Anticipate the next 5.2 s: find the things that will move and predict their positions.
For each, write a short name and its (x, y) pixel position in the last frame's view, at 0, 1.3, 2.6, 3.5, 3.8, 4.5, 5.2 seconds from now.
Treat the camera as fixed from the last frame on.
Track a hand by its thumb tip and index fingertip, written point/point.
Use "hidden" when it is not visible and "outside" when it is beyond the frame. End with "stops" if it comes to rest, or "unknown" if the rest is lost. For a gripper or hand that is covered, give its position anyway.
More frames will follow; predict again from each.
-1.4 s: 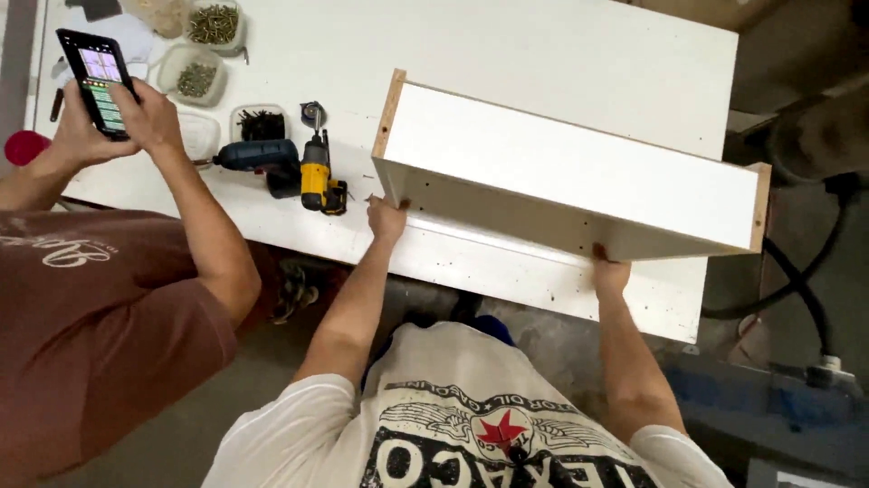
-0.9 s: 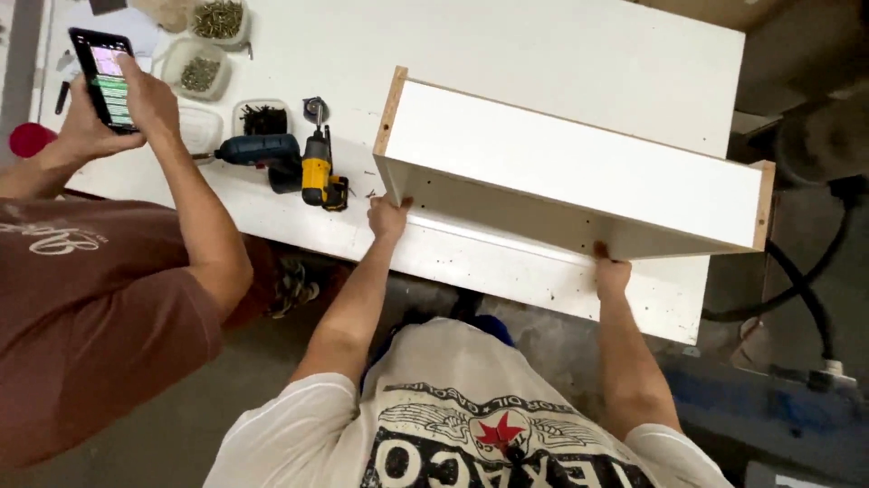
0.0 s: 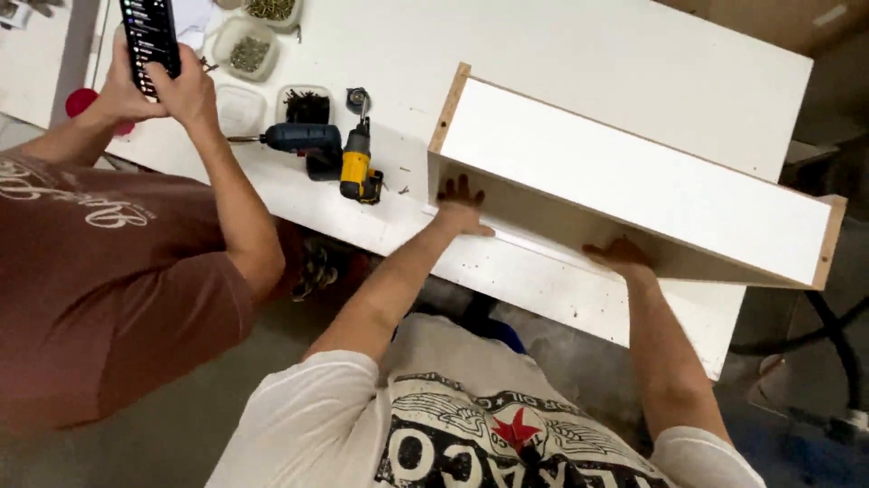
dark blue cordless driver: (306, 141) (306, 141) (302, 187) (551, 313) (575, 323) (561, 331) (543, 326)
left hand: (499, 235)/(481, 195) (412, 201)/(414, 203) (351, 298)/(359, 296) (548, 298)/(543, 300) (486, 288)/(493, 282) (489, 266)/(486, 261) (478, 264)/(476, 259)
right hand: (571, 249)/(606, 258) (503, 284)/(511, 283) (297, 201)/(315, 180) (515, 317)/(523, 307) (548, 327)/(552, 329) (536, 335)/(543, 333) (521, 332)/(529, 322)

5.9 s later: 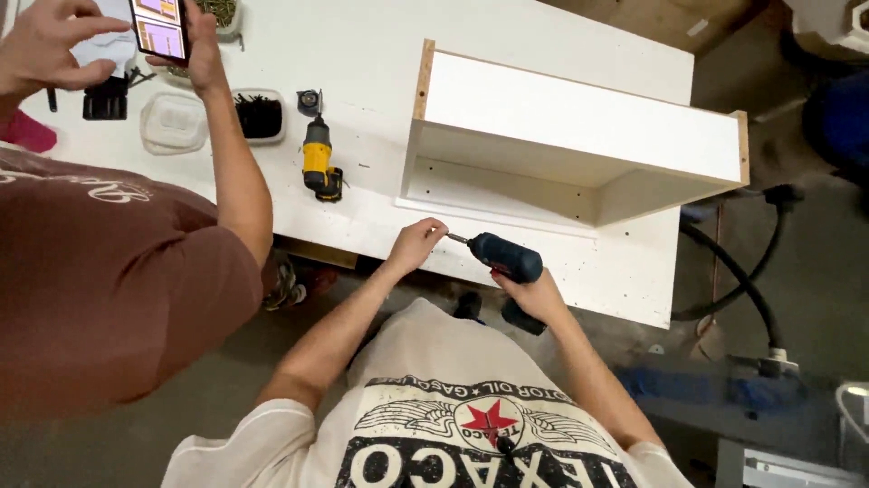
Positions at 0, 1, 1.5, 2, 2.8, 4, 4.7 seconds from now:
dark blue cordless driver: (508, 262) (454, 155) (459, 156) (455, 154) (455, 157) (485, 193) (494, 267)
left hand: (444, 228)/(446, 230) (434, 185)/(429, 163) (437, 209)/(436, 204) (432, 220)/(434, 222) (429, 209)/(435, 194) (428, 211)/(434, 199) (426, 251)/(427, 251)
right hand: (492, 274)/(497, 267) (441, 164)/(463, 158) (445, 164)/(472, 179) (450, 160)/(473, 177) (454, 160)/(474, 173) (479, 209)/(496, 208) (478, 288)/(486, 297)

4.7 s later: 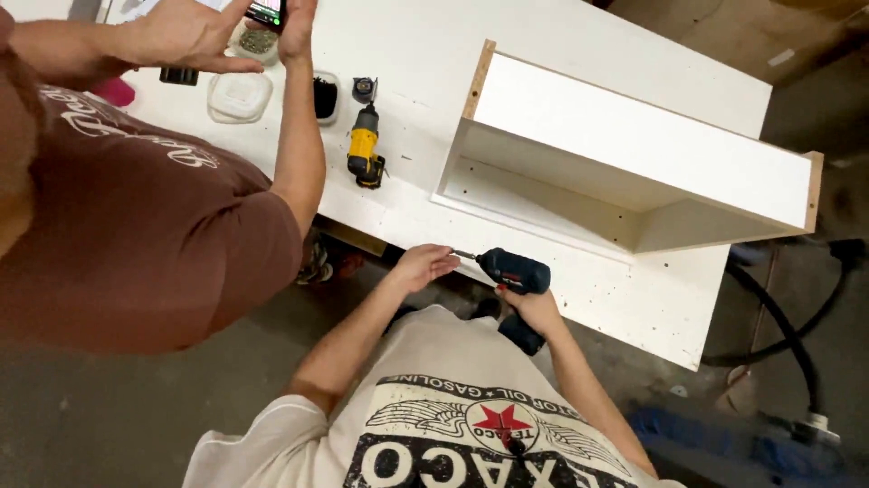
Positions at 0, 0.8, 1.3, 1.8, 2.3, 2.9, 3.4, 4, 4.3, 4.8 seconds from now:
dark blue cordless driver: (515, 275) (527, 273) (523, 253) (493, 180) (485, 178) (485, 178) (486, 177) (484, 176) (486, 178) (537, 266)
small screw: hidden (457, 250) (461, 239) (462, 192) hidden hidden hidden hidden hidden (465, 190)
left hand: (450, 249)/(451, 249) (458, 247)/(458, 250) (468, 247)/(467, 239) (466, 211)/(465, 194) (458, 212)/(458, 203) (473, 237)/(470, 208) (473, 237)/(470, 207) (472, 237)/(470, 204) (469, 234)/(470, 202) (452, 224)/(445, 212)
right hand: (496, 294)/(502, 304) (509, 293)/(517, 302) (510, 272)/(520, 280) (485, 200)/(502, 192) (478, 194)/(493, 194) (489, 190)/(498, 203) (494, 191)/(497, 201) (493, 195)/(495, 201) (492, 195)/(496, 189) (515, 277)/(520, 278)

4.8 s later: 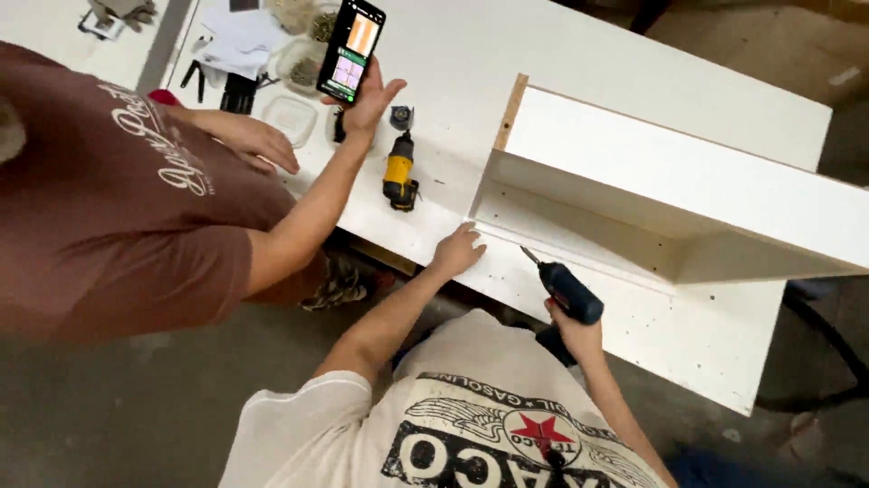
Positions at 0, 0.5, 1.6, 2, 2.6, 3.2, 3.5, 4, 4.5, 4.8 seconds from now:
dark blue cordless driver: (570, 294) (574, 308) (562, 331) (581, 353) (688, 324) (700, 254) (698, 251) stops
small screw: hidden hidden (504, 274) (531, 287) (660, 267) (669, 243) (666, 241) (663, 240) hidden hidden
left hand: (484, 248)/(477, 237) (439, 196)/(440, 179) (502, 267)/(501, 263) (534, 282)/(530, 275) (623, 265)/(608, 251) (587, 283)/(592, 250) stops
right hand: (547, 305)/(552, 306) (548, 313)/(555, 307) (536, 337)/(547, 323) (561, 365)/(570, 352) (669, 328)/(671, 340) (682, 261)/(681, 278) (683, 257)/(678, 278) (672, 246)/(675, 272) (670, 254)/(673, 280) (672, 256)/(674, 280)

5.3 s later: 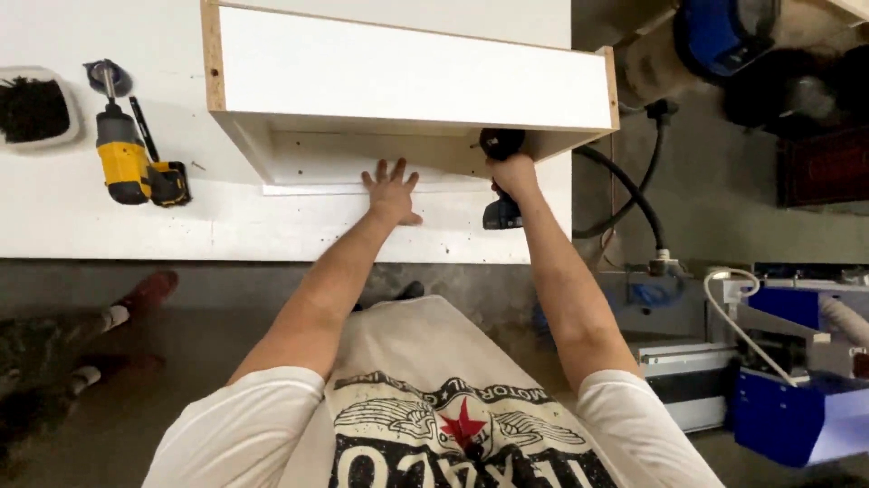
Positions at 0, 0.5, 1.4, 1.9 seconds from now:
left hand: (421, 221)/(416, 176) (412, 217)/(404, 179) (225, 182)/(213, 169) (234, 195)/(234, 195)

